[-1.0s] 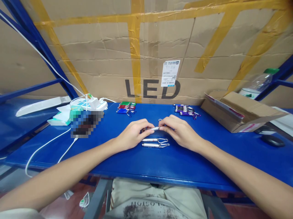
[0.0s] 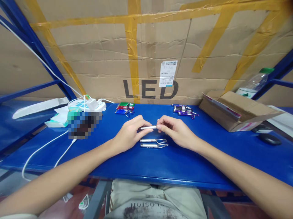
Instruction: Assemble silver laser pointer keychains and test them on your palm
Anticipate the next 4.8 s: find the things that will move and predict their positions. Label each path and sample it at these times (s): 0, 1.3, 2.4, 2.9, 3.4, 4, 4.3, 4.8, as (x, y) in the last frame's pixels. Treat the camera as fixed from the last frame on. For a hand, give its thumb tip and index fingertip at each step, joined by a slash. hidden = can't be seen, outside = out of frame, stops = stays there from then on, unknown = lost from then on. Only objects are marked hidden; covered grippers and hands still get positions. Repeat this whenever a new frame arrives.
silver laser pointer: (148, 128) (148, 128) (149, 127) (148, 128) (149, 128) (150, 128) (148, 124) (147, 137)
silver carabiner clip: hidden (159, 125) (156, 122) (156, 123) (157, 122) (157, 123) (158, 123) (155, 137)
left hand: (152, 129)/(152, 127) (152, 129)/(152, 128) (152, 130)/(152, 127) (152, 130)/(154, 130) (152, 130)/(154, 131) (152, 129)/(153, 131) (150, 126)/(152, 126) (153, 139)/(154, 137)
right hand: (156, 125)/(159, 129) (161, 124)/(161, 125) (157, 121)/(160, 129) (157, 120)/(158, 130) (157, 121)/(158, 129) (156, 124)/(160, 134) (157, 122)/(161, 132) (164, 118)/(167, 125)

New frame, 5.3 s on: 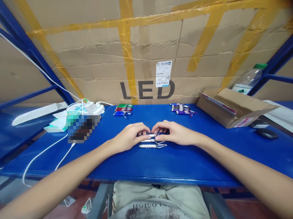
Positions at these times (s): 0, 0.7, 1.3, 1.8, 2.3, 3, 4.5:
silver laser pointer: (147, 136) (154, 135) (160, 127) (159, 128) (158, 130) (157, 130) hidden
silver laser pointer: (148, 141) (148, 141) (148, 141) (148, 141) (148, 141) (148, 141) (155, 131)
left hand: (152, 136)/(151, 135) (130, 103)/(145, 110) (129, 104)/(143, 111) stops
right hand: (155, 137)/(152, 135) (153, 136)/(153, 138) (157, 127)/(156, 131) (156, 130)/(155, 134) (155, 130)/(154, 135) (157, 132)/(153, 131) (154, 133)/(159, 139)

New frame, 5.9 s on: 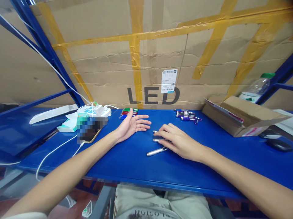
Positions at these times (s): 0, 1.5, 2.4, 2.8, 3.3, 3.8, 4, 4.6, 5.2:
silver laser pointer: (155, 152) (161, 134) (162, 136) (163, 138) (162, 137) (162, 137) (162, 137) (162, 138) (162, 143)
left hand: (133, 106)/(150, 117) (132, 105)/(149, 116) (140, 110)/(151, 120) (137, 108)/(151, 120) (137, 108)/(151, 120) (137, 108)/(151, 120) (136, 108)/(150, 120) (131, 106)/(151, 115) (133, 106)/(152, 114)
right hand: (159, 142)/(153, 138) (161, 136)/(162, 141) (161, 138)/(160, 139) (163, 139)/(162, 140) (162, 140)/(161, 140) (161, 139)/(161, 139) (161, 141)/(164, 142) (161, 141)/(163, 142) (162, 146)/(161, 148)

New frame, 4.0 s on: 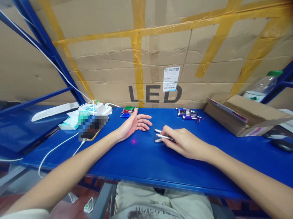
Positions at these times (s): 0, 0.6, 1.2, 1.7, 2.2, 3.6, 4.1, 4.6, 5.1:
silver laser pointer: (158, 131) (158, 131) (158, 131) (160, 131) (159, 135) (133, 125) (125, 120) (124, 118) (125, 118)
silver laser pointer: (160, 141) (160, 141) (160, 141) (162, 134) (158, 137) (133, 127) (125, 121) stops
silver laser pointer: (163, 136) (164, 136) (164, 142) (164, 137) (159, 141) (133, 129) (125, 123) (124, 121) (126, 121)
silver carabiner clip: hidden hidden hidden hidden hidden (143, 127) (134, 122) (132, 120) (132, 119)
left hand: (138, 106)/(152, 118) (132, 104)/(152, 113) (134, 104)/(153, 112) (149, 117)/(154, 121) (159, 145)/(164, 131) (134, 130)/(136, 126) (124, 122)/(127, 119) (124, 119)/(124, 118) (125, 119)/(125, 116)
right hand: (163, 140)/(165, 141) (162, 140)/(165, 141) (163, 145)/(162, 146) (163, 140)/(163, 135) (159, 145)/(162, 138) (161, 142)/(161, 137) stops

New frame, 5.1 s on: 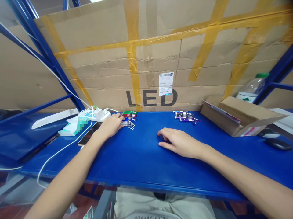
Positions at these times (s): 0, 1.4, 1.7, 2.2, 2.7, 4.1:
bunch of purple laser pointers: (187, 119) (188, 119) (188, 119) (186, 120) (185, 120) (167, 133)
left hand: (123, 124)/(123, 120) (153, 126)/(156, 123) (150, 126)/(154, 125) (148, 130)/(151, 128) stops
right hand: (159, 144)/(159, 139) (187, 122)/(183, 113) (186, 122)/(182, 116) (186, 121)/(183, 117) (185, 121)/(183, 119) (167, 136)/(166, 132)

